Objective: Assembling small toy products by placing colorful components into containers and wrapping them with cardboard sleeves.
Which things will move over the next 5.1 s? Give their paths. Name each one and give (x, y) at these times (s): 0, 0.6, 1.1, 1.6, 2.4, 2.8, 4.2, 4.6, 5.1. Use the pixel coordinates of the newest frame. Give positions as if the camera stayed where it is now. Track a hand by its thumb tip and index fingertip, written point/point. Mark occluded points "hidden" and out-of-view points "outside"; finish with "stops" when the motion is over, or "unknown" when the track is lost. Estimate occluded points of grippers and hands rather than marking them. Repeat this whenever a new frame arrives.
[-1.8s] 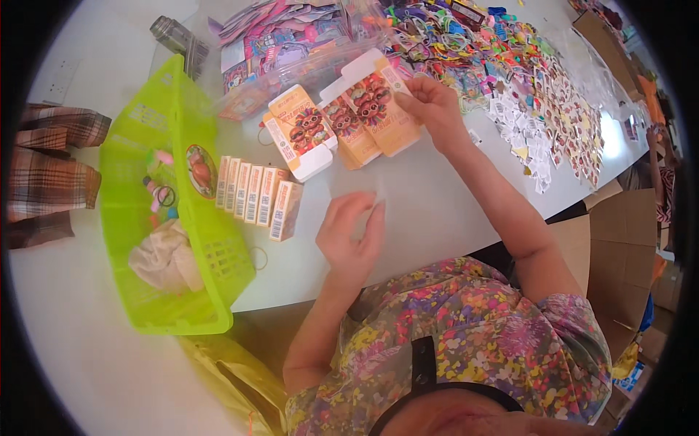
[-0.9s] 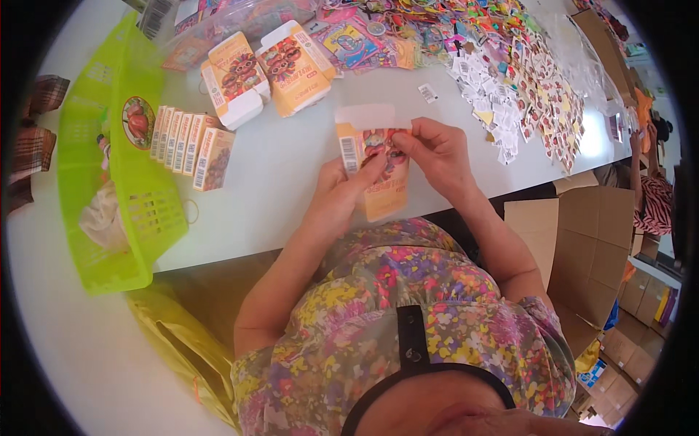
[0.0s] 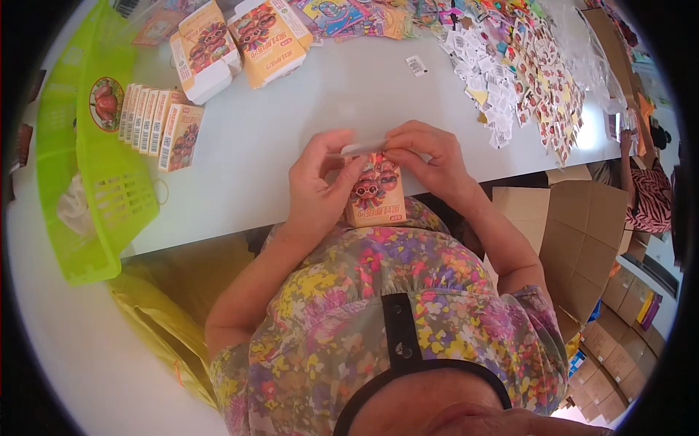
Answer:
orange printed carton: (376, 187) (378, 194) (382, 134) (345, 110) (357, 110) (355, 108) (364, 104) (346, 98) (350, 103)
blue and pink picture card: (331, 13) (331, 13) (331, 13) (331, 13) (331, 13) (331, 13) outside (402, 45) (408, 75)
green cord loop: hidden hidden hidden hidden (412, 29) (441, 32) (388, 31) (491, 84) (471, 111)
left hand: (359, 158)/(358, 150) (354, 159)/(355, 157) (363, 165)/(354, 116) (372, 140)/(335, 83) (379, 135)/(342, 76) (377, 133)/(339, 76) (382, 133)/(345, 72) (374, 115)/(325, 72) (369, 115)/(327, 75)
right hand: (393, 151)/(390, 149) (389, 160)/(387, 159) (413, 125)/(405, 117) (426, 7)/outside (425, 31)/(415, 24) (444, 27)/(435, 16) (370, 7)/(377, 5) (451, 35)/(450, 40) (448, 75)/(455, 75)

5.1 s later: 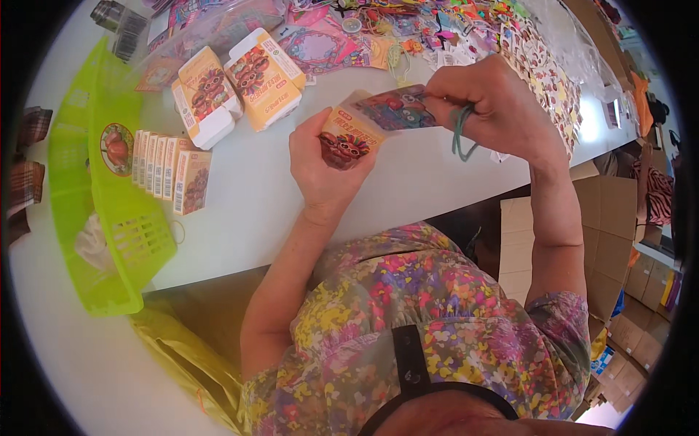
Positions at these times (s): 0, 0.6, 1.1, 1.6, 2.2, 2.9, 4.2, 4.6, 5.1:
orange printed carton: (349, 136) (356, 136) (349, 138) (344, 144) (384, 128) (405, 127) (390, 129) stops
blue and pink picture card: (395, 109) (367, 113) hidden hidden hidden hidden hidden hidden hidden
green cord loop: (463, 133) (397, 97) hidden hidden hidden hidden hidden hidden hidden
left hand: (370, 146)/(325, 111) (378, 149)/(332, 114) (380, 152)/(328, 114) (365, 160)/(319, 119) (401, 151)/(360, 104) (417, 148)/(386, 101) (411, 152)/(370, 106) (411, 150)/(374, 104) (413, 146)/(376, 101)
right hand: (437, 100)/(444, 99) (411, 92)/(406, 77) (389, 97)/(380, 78) (479, 87)/(481, 73) (479, 85)/(481, 80) (489, 95)/(489, 91) (518, 96)/(523, 84) (539, 125)/(539, 124) (535, 122)/(532, 115)

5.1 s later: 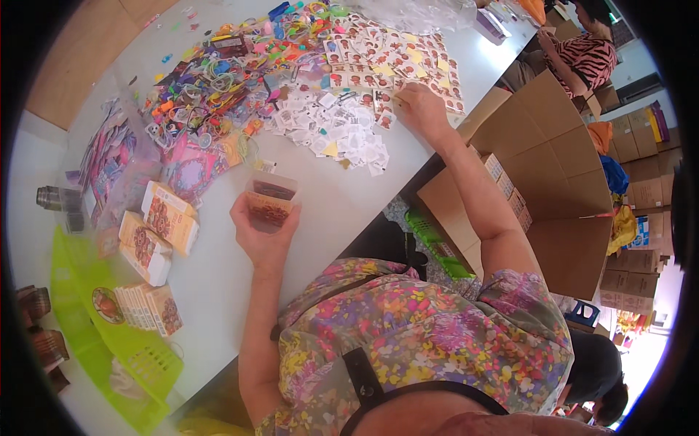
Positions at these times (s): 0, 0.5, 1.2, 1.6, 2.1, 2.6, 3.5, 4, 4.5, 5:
orange printed carton: (270, 203) (266, 202) (253, 200) (250, 205) (255, 207) (249, 192) (248, 206) (247, 197) (282, 225) (294, 263)
yellow-backed sticker: (400, 100) (389, 89) (248, 181) hidden hidden hidden hidden hidden hidden hidden
blue toy with pale cord: hidden hidden hidden hidden (231, 66) (217, 118) (235, 159) (243, 177) (267, 214) (285, 246)
left hand: (295, 207)/(248, 192) (293, 204)/(248, 190) (277, 206)/(232, 196) (276, 204)/(227, 195) (279, 205)/(230, 197) (272, 194)/(226, 189) (271, 200)/(229, 197) (272, 198)/(223, 196) (282, 228)/(259, 214) (298, 266)/(256, 246)
right hand: (405, 102)/(400, 98) (391, 91)/(391, 95) (257, 176)/(256, 173) (234, 161)/(228, 155) (230, 61)/(229, 55) (212, 98)/(197, 97) (251, 217)/(256, 202) (248, 191)/(232, 164) (273, 200)/(266, 187) (297, 248)/(274, 236)

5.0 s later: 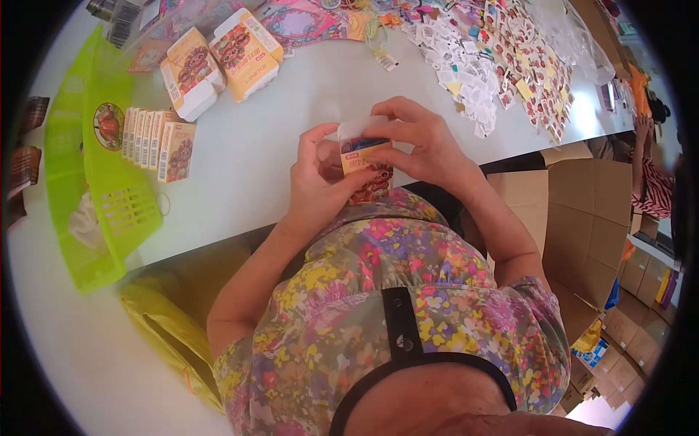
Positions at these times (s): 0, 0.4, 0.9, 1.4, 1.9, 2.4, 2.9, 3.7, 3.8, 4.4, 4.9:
orange printed carton: (367, 166) (369, 170) (368, 168) (346, 138) (345, 150) (348, 143) (344, 130) (361, 177) (361, 177) (361, 176) (351, 178)
blue toy with pale cord: (368, 143) (367, 142) (366, 147) (347, 142) (344, 153) (345, 147) (340, 123) hidden hidden hidden hidden
left hand: (367, 171)/(334, 126) (359, 182)/(341, 142) (362, 182)/(337, 140) (338, 155)/(316, 132) (345, 165)/(329, 145) (344, 161)/(315, 138) (338, 152)/(309, 127) (344, 162)/(335, 151) (342, 159)/(334, 148) (360, 187)/(353, 157) (350, 189)/(337, 158)
right hand: (379, 153)/(367, 127) (378, 160)/(371, 133) (388, 148)/(385, 130) (379, 129)/(377, 126) (382, 145)/(375, 141) (383, 136)/(373, 136) (373, 133)/(372, 100) (379, 146)/(369, 137) (377, 152)/(368, 146) (386, 162)/(378, 150) (372, 155)/(368, 153)

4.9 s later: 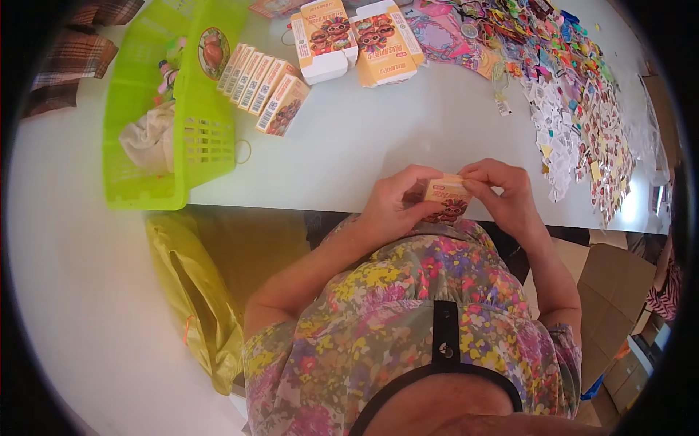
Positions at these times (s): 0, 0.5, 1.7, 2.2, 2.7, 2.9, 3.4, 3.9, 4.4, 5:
orange printed carton: (446, 199) (437, 198) (448, 204) (404, 156) (292, 107) (287, 119) stops
orange printed carton: (386, 44) (386, 44) (386, 44) (386, 44) (390, 43) (414, 46) (447, 172) (431, 189) (450, 190) (465, 230)
left hand: (439, 208)/(439, 177) (431, 207)/(424, 173) (435, 210)/(441, 189) (393, 179)/(383, 147) (294, 125)/(288, 103) (324, 138)/(304, 113) (457, 216)/(475, 154) (441, 168)/(434, 141) (446, 180)/(441, 146) (456, 183)/(453, 172)
right hand: (470, 187)/(466, 183) (462, 180)/(458, 180) (470, 210)/(467, 196) (449, 159)/(449, 139) (409, 51)/(417, 34) (440, 54)/(441, 49) (474, 157)/(481, 138) (455, 159)/(455, 163) (474, 182)/(479, 166) (487, 207)/(484, 200)

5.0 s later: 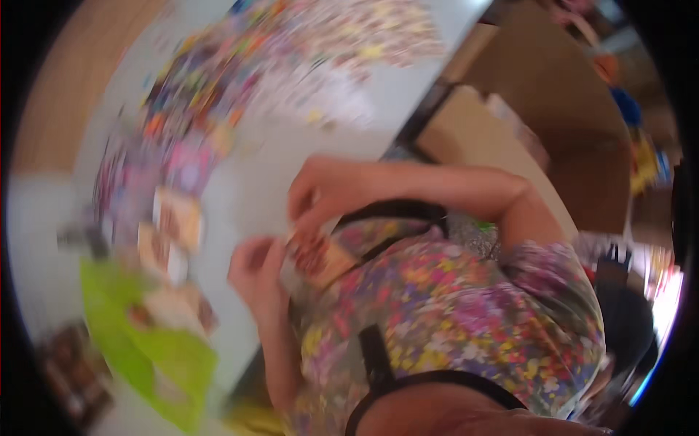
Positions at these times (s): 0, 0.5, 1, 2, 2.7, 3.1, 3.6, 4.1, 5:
orange printed carton: (318, 255) (310, 262) (250, 220) (273, 179) (270, 189) (274, 188) (273, 186) (244, 209) (229, 218)
small white label: hidden hidden hidden (309, 88) (347, 63) (324, 80) (293, 105) (260, 135) hidden
small cartoon sticker: hidden hidden hidden hidden hidden (364, 55) (344, 70) (226, 160) hidden
pink picture card with oval frame: (189, 169) (189, 169) (189, 169) (189, 169) (189, 169) (189, 169) (189, 169) (189, 169) (172, 139)
left hand: (274, 244)/(266, 241) (276, 257)/(283, 251) (286, 219)/(212, 204) (298, 186)/(254, 169) (296, 187)/(253, 175) (298, 189)/(253, 176) (296, 186)/(252, 175) (276, 203)/(232, 199) (263, 206)/(218, 207)
right hand: (299, 231)/(299, 225) (309, 235)/(309, 234) (290, 170)/(289, 167) (305, 87)/(306, 89) (322, 75)/(318, 63) (363, 56)/(367, 53) (347, 75)/(346, 70) (233, 164)/(229, 160) (183, 127)/(180, 121)

